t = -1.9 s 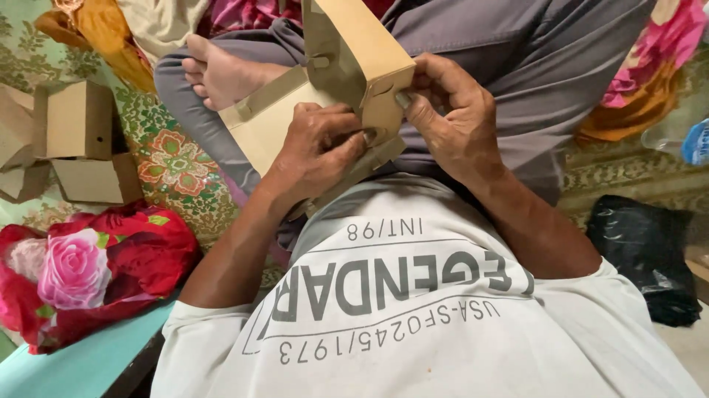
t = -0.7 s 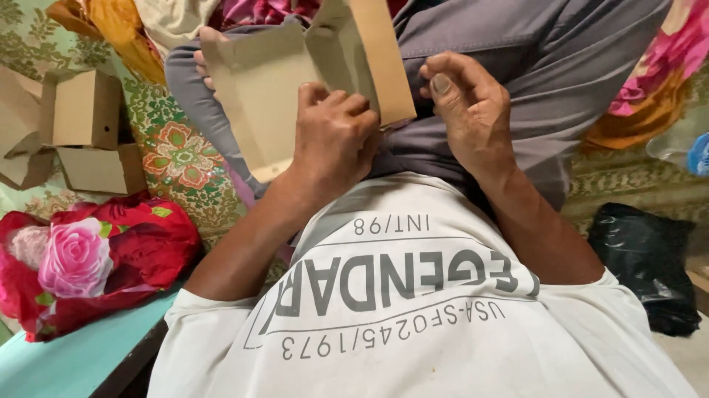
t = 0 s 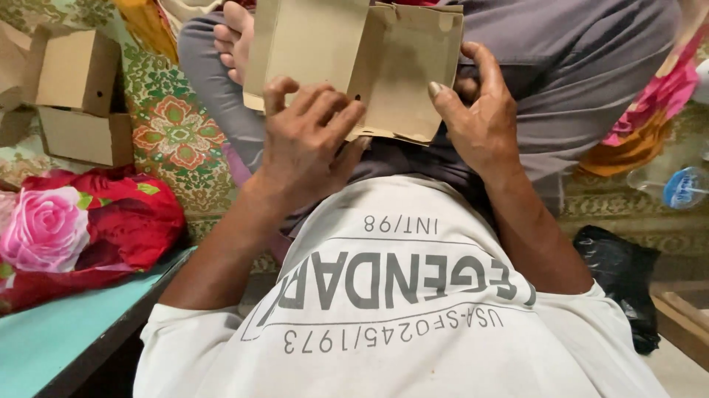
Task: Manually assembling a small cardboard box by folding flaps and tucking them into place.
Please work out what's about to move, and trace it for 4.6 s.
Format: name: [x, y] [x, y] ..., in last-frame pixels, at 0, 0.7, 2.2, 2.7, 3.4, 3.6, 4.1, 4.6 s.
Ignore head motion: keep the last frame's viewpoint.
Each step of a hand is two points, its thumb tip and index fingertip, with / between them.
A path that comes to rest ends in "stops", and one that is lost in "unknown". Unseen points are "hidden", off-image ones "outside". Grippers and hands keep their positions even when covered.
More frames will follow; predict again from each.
small brown cardboard box: [357, 66] [354, 37] [354, 54] [357, 50] [357, 48] [357, 50] [360, 49] [370, 49]
left hand: [368, 132]/[360, 110] [382, 101]/[365, 96] [374, 107]/[369, 117] [368, 103]/[364, 111] [364, 94]/[366, 103] [363, 101]/[355, 101] [359, 93]/[353, 104] [273, 92]/[226, 68]
right hand: [436, 88]/[459, 48] [446, 2]/outside [386, 96]/[410, 115] [404, 92]/[411, 111] [404, 92]/[408, 114] [412, 84]/[411, 115] [395, 86]/[400, 111] [409, 102]/[416, 104]

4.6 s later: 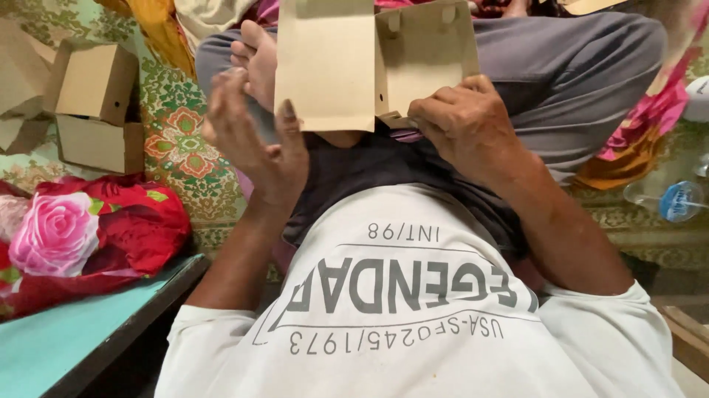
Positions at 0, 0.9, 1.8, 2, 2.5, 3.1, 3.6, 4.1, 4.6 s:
small brown cardboard box: [374, 64] [388, 68] [382, 101] [376, 110] [386, 116] [400, 125] [407, 126] [410, 129] [415, 128]
left hand: [283, 102]/[241, 79] [333, 125]/[327, 97] [328, 87]/[307, 50] [323, 93]/[329, 53] [345, 112]/[337, 78] [344, 113]/[344, 106] [340, 126]/[351, 115] [348, 131]/[354, 118] [352, 136]/[356, 121]
right hand: [411, 114]/[418, 116] [472, 88]/[490, 55] [466, 102]/[455, 82] [468, 90]/[456, 71] [459, 42]/[449, 28] [472, 169]/[465, 154] [462, 175]/[449, 166] [451, 177]/[449, 157] [452, 173]/[455, 156]

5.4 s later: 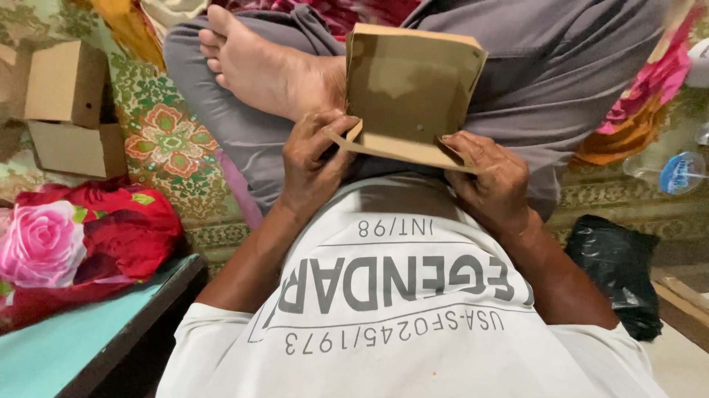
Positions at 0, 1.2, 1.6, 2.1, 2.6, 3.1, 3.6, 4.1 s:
small brown cardboard box: [410, 99] [418, 61] [425, 75] [417, 78] [423, 74] [425, 82] [419, 86] [419, 90]
left hand: [359, 136]/[357, 120] [363, 82]/[363, 79] [363, 70]/[359, 63] [346, 48]/outside [347, 51]/[353, 28] [350, 61]/[355, 38] [345, 59]/[349, 33] [346, 61]/[343, 34]
right hand: [441, 157]/[443, 140] [477, 73]/[477, 67] [488, 70]/[488, 68] [482, 75]/[486, 72] [512, 49]/[514, 24] [508, 35]/[500, 16] [496, 56]/[499, 40] [494, 52]/[494, 41]

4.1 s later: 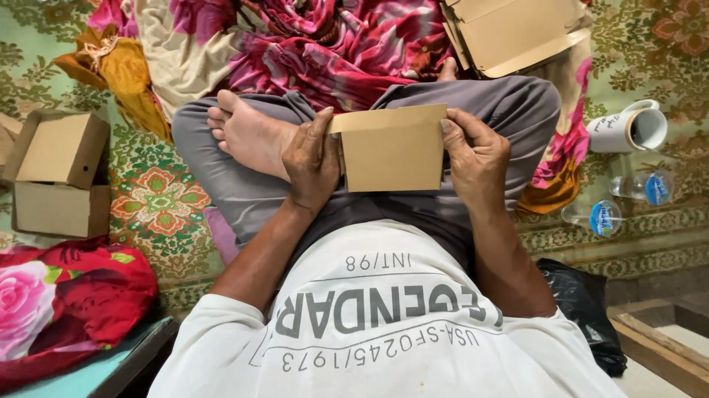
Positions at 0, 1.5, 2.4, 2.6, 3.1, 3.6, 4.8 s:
small brown cardboard box: [391, 149] [401, 150] [399, 147] [400, 147] [394, 150] [405, 135] [410, 145]
left hand: [332, 128]/[330, 108] [350, 136]/[342, 119] [364, 147]/[341, 114] [360, 137]/[347, 113] [352, 137]/[350, 129] [361, 114]/[361, 109] [360, 110]/[374, 116]
right hand: [445, 122]/[443, 115] [453, 127]/[453, 119] [452, 129]/[453, 119] [453, 131]/[462, 113] [426, 135]/[448, 108] [455, 117]/[471, 94] [442, 125]/[452, 116]

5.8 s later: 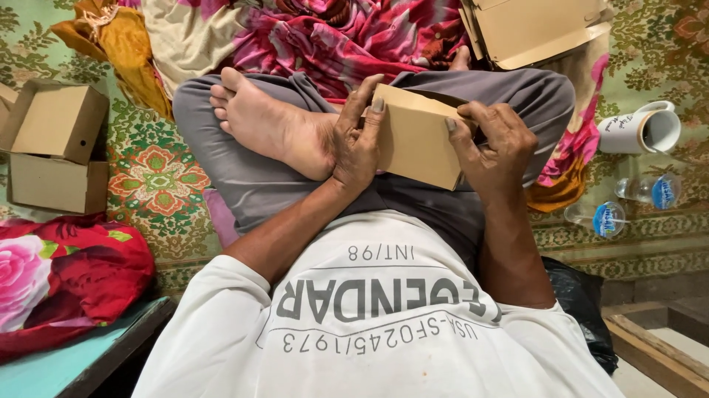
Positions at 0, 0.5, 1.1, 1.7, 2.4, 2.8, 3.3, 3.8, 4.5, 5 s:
small brown cardboard box: [417, 136] [422, 139] [422, 144] [418, 143] [421, 145] [425, 146] [422, 148] stops
left hand: [378, 99]/[379, 73] [385, 104]/[388, 86] [396, 107]/[388, 102] [388, 105]/[390, 104] [385, 105]/[383, 94] [388, 104]/[388, 95] [386, 104]/[387, 97] [383, 102]/[386, 97] stops
right hand: [448, 119]/[458, 110] [452, 114]/[457, 112] [463, 113]/[462, 114] [401, 132]/[423, 114] [443, 115]/[465, 87] [446, 120]/[471, 102] [456, 125]/[467, 121] [464, 138]/[489, 120] [455, 136]/[474, 123] [463, 130]/[483, 119]

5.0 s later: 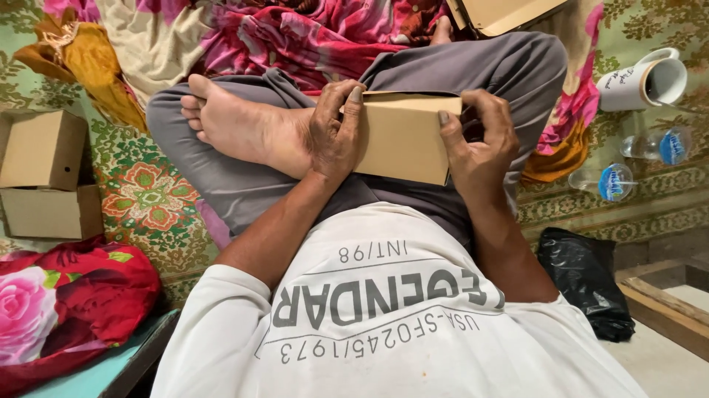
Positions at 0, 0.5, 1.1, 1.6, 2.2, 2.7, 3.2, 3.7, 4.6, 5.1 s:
small brown cardboard box: [404, 137] [401, 139] [397, 136] [395, 129] [389, 125] [388, 125] [385, 121] [399, 132] [418, 161] [414, 165]
left hand: [355, 90]/[364, 85] [346, 90]/[359, 87] [403, 142]/[392, 129] [384, 128]/[375, 119] [374, 123]/[360, 118] [364, 121]/[358, 112] [362, 119]/[366, 111] [345, 102]/[334, 83] [392, 139]/[395, 118] [371, 118]/[393, 123]
right hand: [445, 110]/[465, 96] [425, 129]/[453, 88] [393, 142]/[404, 95] [390, 142]/[391, 92] [383, 141]/[387, 96] [379, 136]/[391, 91] [387, 128]/[388, 87] [423, 125]/[426, 75] [444, 140]/[443, 122] [458, 124]/[442, 128]

